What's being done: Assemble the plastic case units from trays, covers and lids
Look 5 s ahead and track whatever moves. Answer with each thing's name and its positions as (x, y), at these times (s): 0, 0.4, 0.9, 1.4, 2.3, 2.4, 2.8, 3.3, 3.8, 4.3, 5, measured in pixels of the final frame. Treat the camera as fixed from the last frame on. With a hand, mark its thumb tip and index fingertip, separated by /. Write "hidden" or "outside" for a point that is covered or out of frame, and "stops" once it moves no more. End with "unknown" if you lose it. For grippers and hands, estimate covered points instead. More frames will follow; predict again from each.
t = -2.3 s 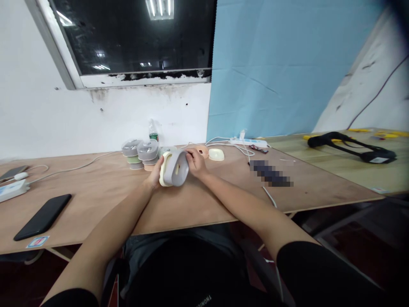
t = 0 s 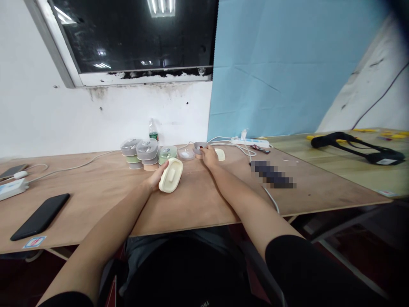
cream plastic tray: (171, 175) (171, 174) (161, 164) (204, 130) (214, 151) stops
green plastic cover: (167, 153) (167, 153) (167, 153) (167, 153) (167, 153) (167, 153) (167, 153) (166, 160) (174, 168) (179, 178) (175, 183)
clear plastic lid: (167, 150) (167, 150) (167, 150) (167, 150) (167, 150) (167, 150) (167, 150) (169, 154) (179, 161) (185, 170) (183, 149)
left hand: (167, 160)/(182, 169) (165, 158)/(181, 167) (146, 152)/(168, 153) (175, 168)/(174, 163) (170, 167)/(171, 155) (170, 167)/(171, 155) (171, 167)/(172, 155) (174, 170)/(173, 157) (180, 178)/(181, 162) (185, 178)/(186, 170) (183, 166)/(178, 151)

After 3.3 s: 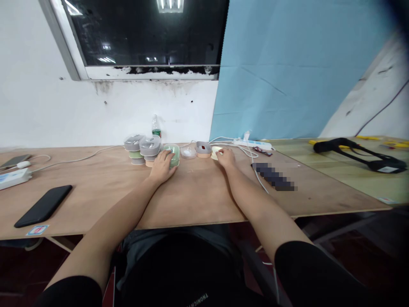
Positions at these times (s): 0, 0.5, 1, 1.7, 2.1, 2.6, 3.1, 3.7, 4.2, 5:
green plastic cover: (173, 155) (181, 162) (187, 172) (184, 176) (189, 171) (188, 173) (188, 172) (188, 172) (181, 163) (174, 155)
clear plastic lid: (172, 151) (182, 158) (188, 168) (187, 146) (187, 144) (187, 149) stops
cream plastic tray: hidden hidden (188, 182) (190, 181) (191, 181) (189, 185) (189, 184) (191, 181) (187, 171) (195, 150)
left hand: (176, 167)/(176, 154) (182, 175)/(184, 160) (186, 175)/(188, 168) (185, 163)/(181, 149) (189, 179)/(189, 169) (190, 184)/(187, 177) (191, 185)/(190, 178) (190, 191)/(190, 167) (186, 172)/(183, 158) (174, 158)/(177, 159)
right hand: (218, 152)/(219, 152) (220, 148)/(219, 147) (202, 149)/(199, 149) (178, 162)/(176, 160) (192, 150)/(187, 148) (191, 156)/(185, 151) (191, 155)/(184, 150) (193, 153)/(190, 150) (192, 151)/(188, 149) (185, 155)/(186, 150)

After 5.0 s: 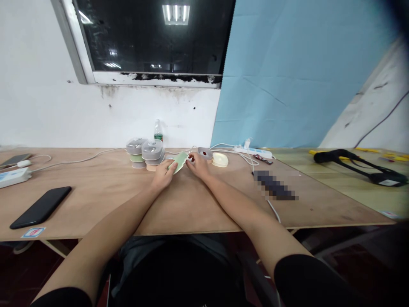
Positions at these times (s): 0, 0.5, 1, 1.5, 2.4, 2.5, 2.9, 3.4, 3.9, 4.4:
green plastic cover: (180, 161) (174, 156) (180, 160) (181, 162) (176, 156) (174, 153) (175, 147) (204, 145) (205, 150) (204, 150)
cream plastic tray: (198, 155) (201, 147) (245, 147) (217, 157) (221, 157) stops
left hand: (176, 163)/(179, 164) (170, 159)/(173, 162) (176, 163)/(178, 165) (180, 166)/(182, 166) (174, 163)/(178, 155) (172, 162)/(177, 152) (175, 162)/(180, 154) (179, 173)/(176, 162) (178, 170)/(176, 167) (179, 176)/(175, 165)
right hand: (186, 160)/(188, 156) (208, 152)/(207, 154) (239, 156)/(244, 153) (220, 157)/(220, 153) (208, 153)/(206, 151) (193, 159)/(192, 155) (178, 168)/(175, 168) (208, 152)/(205, 150) (207, 155)/(207, 152) (208, 157)/(205, 150)

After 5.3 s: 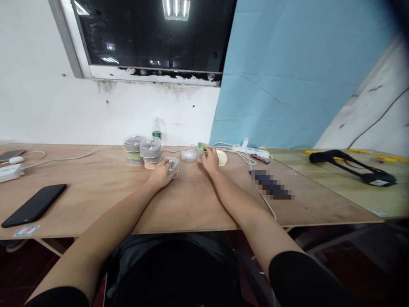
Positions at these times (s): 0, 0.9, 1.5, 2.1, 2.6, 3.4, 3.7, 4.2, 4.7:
gray plastic cover: (173, 165) (175, 171) (176, 170) (175, 159) (176, 155) (212, 142) (204, 145) stops
clear plastic lid: (173, 162) (181, 143) (187, 153) stops
cream plastic tray: hidden hidden hidden (178, 175) (178, 175) (179, 173) (179, 173) (180, 163) (180, 150)
left hand: (177, 172)/(175, 164) (182, 170)/(179, 155) (181, 178)/(177, 171) (175, 163)/(174, 159) (173, 162)/(178, 155) (183, 182)/(179, 171) (182, 182)/(180, 172) (181, 171)/(183, 167) (178, 165)/(181, 153)
right hand: (204, 153)/(202, 148) (179, 160)/(177, 158) (194, 158)/(189, 150) (182, 161)/(179, 154) (175, 174)/(176, 153) (214, 151)/(210, 146) (206, 153)/(205, 146) (201, 152)/(199, 147) (176, 167)/(176, 164)

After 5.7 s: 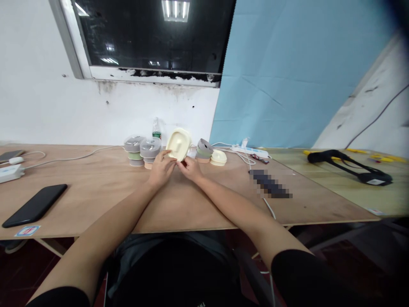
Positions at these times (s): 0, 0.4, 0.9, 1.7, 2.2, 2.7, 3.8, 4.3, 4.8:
cream plastic tray: (178, 144) (197, 140) (236, 143) (221, 153) (220, 152) (218, 152) (218, 153) (218, 153) hidden
gray plastic cover: (150, 149) (153, 150) (152, 149) (168, 153) (182, 172) (181, 170) (167, 146) (183, 168) (181, 171)
clear plastic lid: (150, 145) (152, 145) (153, 145) (168, 149) (183, 169) (182, 167) (166, 143) (183, 164) (181, 168)
cream plastic tray: hidden hidden hidden hidden (180, 183) (179, 183) (181, 155) (231, 143) (221, 151)
left hand: (174, 163)/(176, 160) (162, 155)/(160, 147) (158, 156)/(148, 144) (170, 162)/(163, 149) (181, 181)/(180, 164) (180, 180)/(179, 164) (169, 160)/(159, 144) (181, 178)/(180, 160) (180, 180)/(178, 164)
right hand: (178, 162)/(181, 164) (200, 150)/(201, 150) (237, 150)/(233, 152) (223, 153)/(223, 156) (222, 155)/(220, 157) (226, 154)/(225, 154) (185, 159)/(186, 161) (237, 146)/(233, 147) (222, 154)/(222, 155)

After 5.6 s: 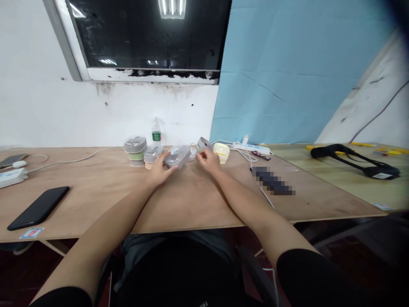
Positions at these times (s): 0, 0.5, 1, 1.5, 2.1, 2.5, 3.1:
gray plastic cover: (178, 158) (173, 149) (185, 144) (199, 136) (207, 140) stops
clear plastic lid: (176, 154) (170, 147) (169, 152) (175, 152) (182, 157) stops
left hand: (177, 167)/(171, 153) (171, 159)/(163, 147) (173, 160)/(166, 147) (176, 165)/(169, 149) (181, 172)/(178, 155) stops
right hand: (197, 155)/(200, 155) (176, 163)/(176, 167) (181, 159)/(180, 161) (211, 145)/(209, 142) (212, 149)/(209, 145) stops

